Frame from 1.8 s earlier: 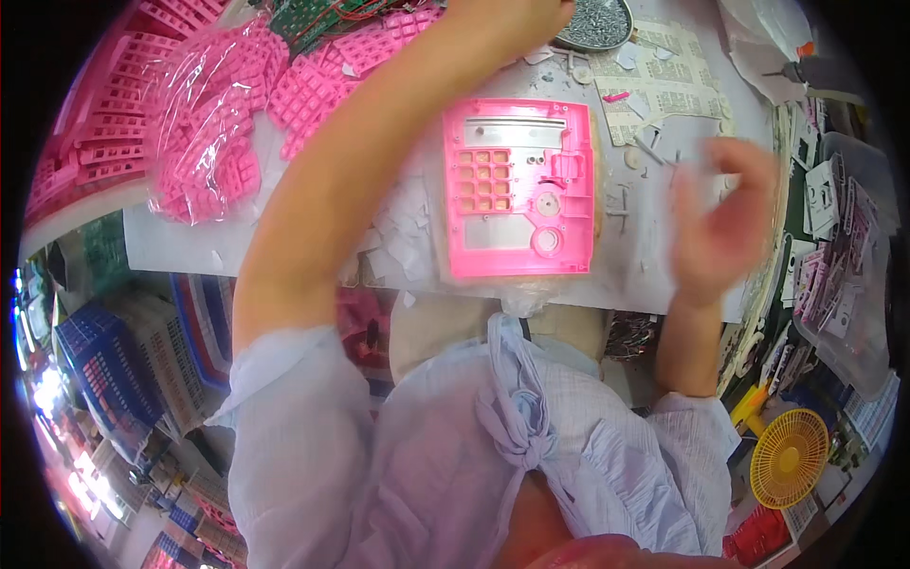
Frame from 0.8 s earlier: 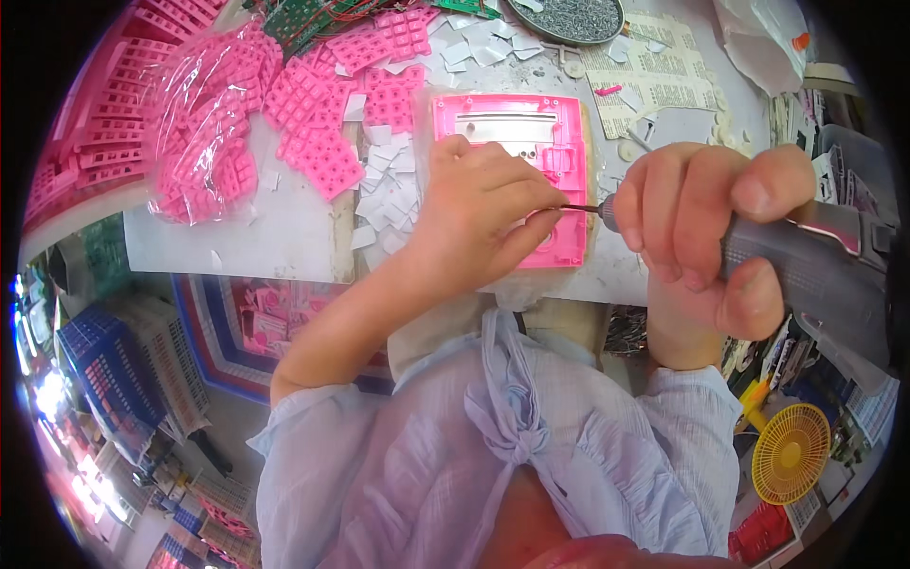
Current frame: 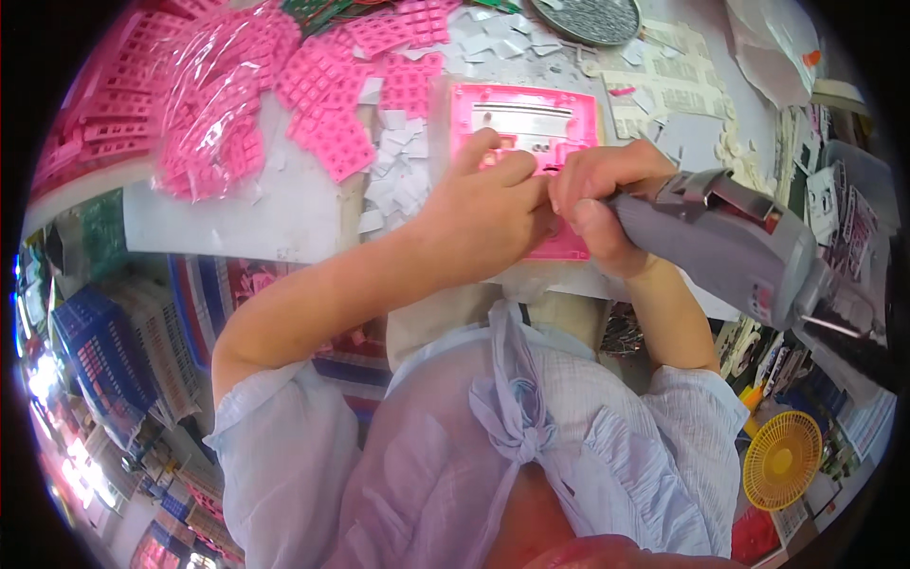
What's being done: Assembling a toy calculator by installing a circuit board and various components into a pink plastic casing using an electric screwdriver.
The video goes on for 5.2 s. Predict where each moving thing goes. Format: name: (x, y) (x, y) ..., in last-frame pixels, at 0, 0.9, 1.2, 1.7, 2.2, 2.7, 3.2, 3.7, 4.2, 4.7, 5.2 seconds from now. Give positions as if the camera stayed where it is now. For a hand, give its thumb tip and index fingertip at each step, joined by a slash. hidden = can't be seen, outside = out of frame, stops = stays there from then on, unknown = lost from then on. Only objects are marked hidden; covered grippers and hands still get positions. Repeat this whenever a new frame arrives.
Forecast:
grey electric screwdriver: (725, 245) (813, 83) stops
pink keypad button sheet: hidden (389, 166) (483, 221) (506, 205) (487, 164) (486, 168) (485, 175) (484, 186) stops
circuit board with wires: hidden hidden hidden hidden hidden hidden hidden outside (453, 61) (524, 83) (467, 182)
left hand: (542, 227)/(535, 218) (327, 156)/(367, 136) (424, 188)/(470, 186) (418, 233)/(433, 219) (412, 205)/(417, 196) outside outside (360, 40)/outside (428, 138)/(426, 88) (462, 123)/(457, 60) (441, 197)/(443, 171)
right hand: (561, 203)/(586, 185) (690, 177)/(764, 168) (507, 248)/(487, 239) (517, 195)/(525, 189) (509, 209)/(501, 139) (494, 276)/(475, 162) (492, 275)/(468, 173) (550, 54)/(463, 83) (508, 40)/(465, 31) (567, 64)/(513, 50) (513, 134)/(494, 123)

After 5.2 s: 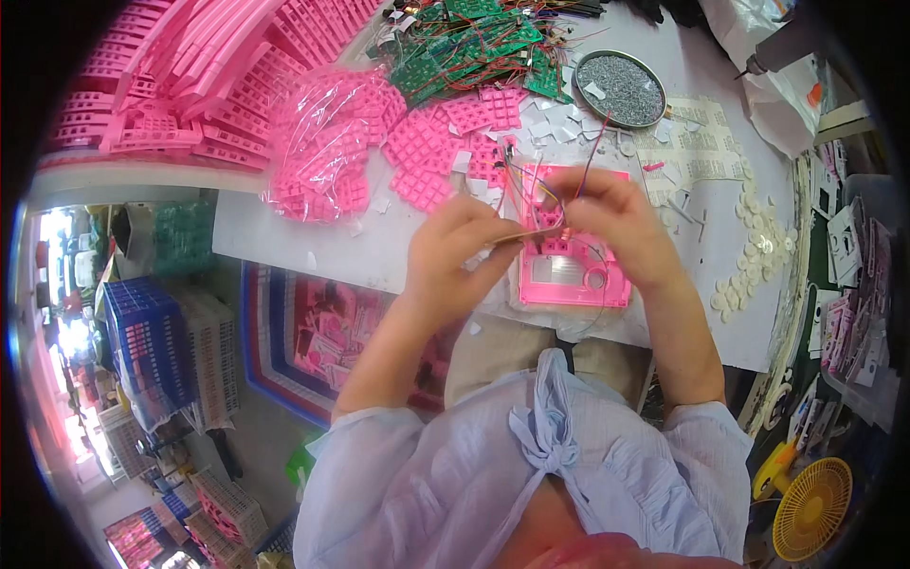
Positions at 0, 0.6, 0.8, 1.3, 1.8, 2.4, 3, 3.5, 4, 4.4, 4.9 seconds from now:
circuit board with wires: (530, 235) (553, 253) (527, 267) (534, 296) (536, 288) (545, 298) (545, 296) (534, 292) (546, 304) stops
left hand: (511, 246)/(514, 225) (491, 272)/(478, 202) (490, 279)/(485, 208) (493, 252)/(488, 226) (503, 251)/(506, 239) (520, 263)/(516, 252) (512, 230)/(506, 222) (492, 220)/(490, 217) (514, 253)/(507, 206) (528, 272)/(516, 210) (527, 274)/(518, 212)
right hand: (563, 200)/(550, 193) (575, 232)/(557, 232) (569, 252)/(554, 249) (561, 286)/(544, 273) (560, 284)/(551, 272) (538, 256)/(535, 240) (531, 263)/(536, 245) (540, 281)/(545, 266) (542, 271)/(548, 265) (542, 269)/(546, 263) (543, 270)/(542, 260)

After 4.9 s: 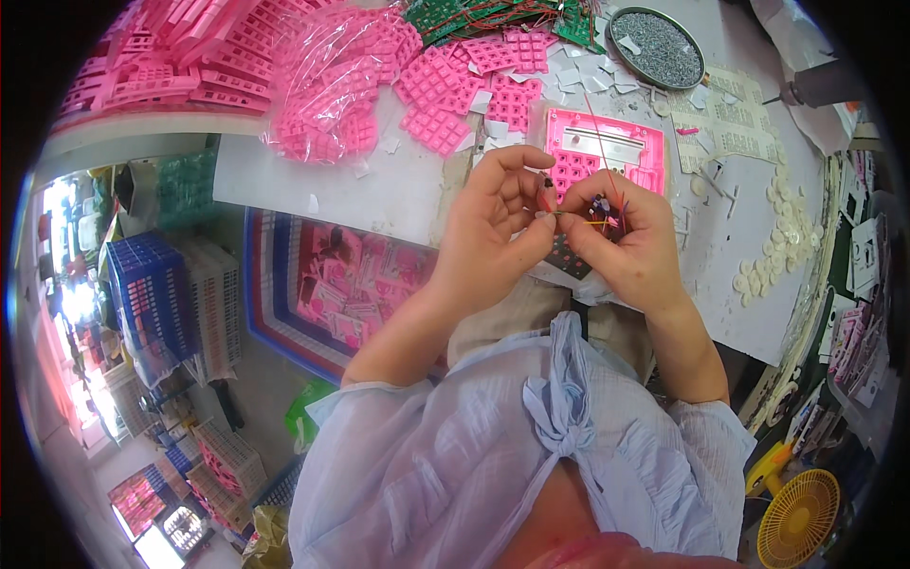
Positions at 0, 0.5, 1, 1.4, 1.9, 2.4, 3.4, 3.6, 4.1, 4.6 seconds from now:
circuit board with wires: (567, 255) (565, 254) (568, 246) (561, 250) (559, 244) (555, 243) (517, 249) (524, 258) (524, 207) (502, 210)
left hand: (548, 226)/(542, 157) (541, 230)/(539, 183) (548, 224)/(548, 194) (543, 217)/(547, 202) (548, 220)/(550, 202) (546, 232)/(549, 201) (494, 266)/(496, 234) (518, 251)/(525, 219) (513, 209)/(519, 172) (479, 212)/(532, 197)
right hand: (567, 223)/(566, 212) (568, 225)/(572, 219) (577, 209)/(581, 203) (569, 213)/(576, 205) (577, 196)/(571, 197) (570, 201)/(561, 192) (544, 178)/(515, 155) (687, 156)/(670, 105) (746, 240)/(749, 207) (641, 228)/(632, 204)

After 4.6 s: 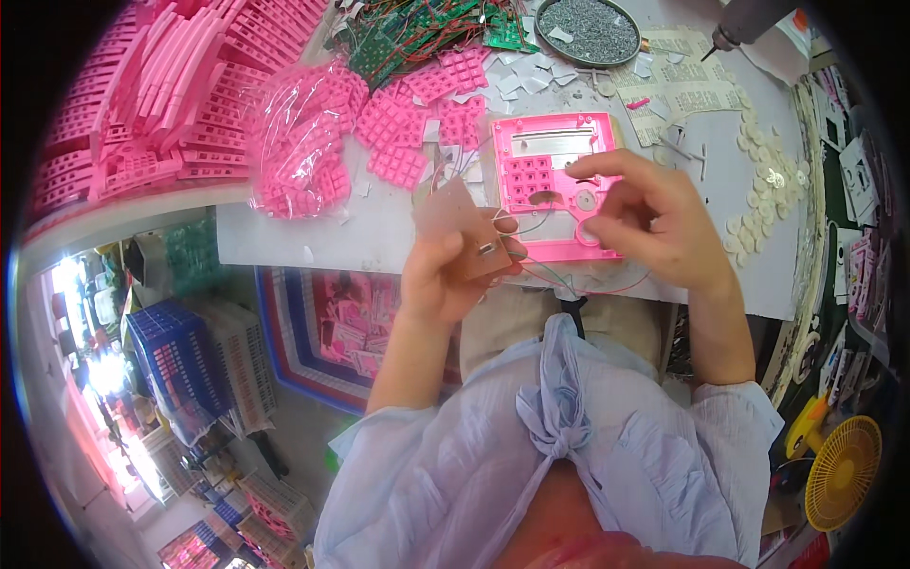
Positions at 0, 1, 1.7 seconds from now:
circuit board with wires: (462, 230) (523, 281) (551, 284)
left hand: (439, 237)/(491, 211) (514, 294)/(525, 253) (525, 302)/(513, 246)
right hand: (593, 216)/(580, 194) (643, 359)/(623, 327) (556, 293)/(534, 248)

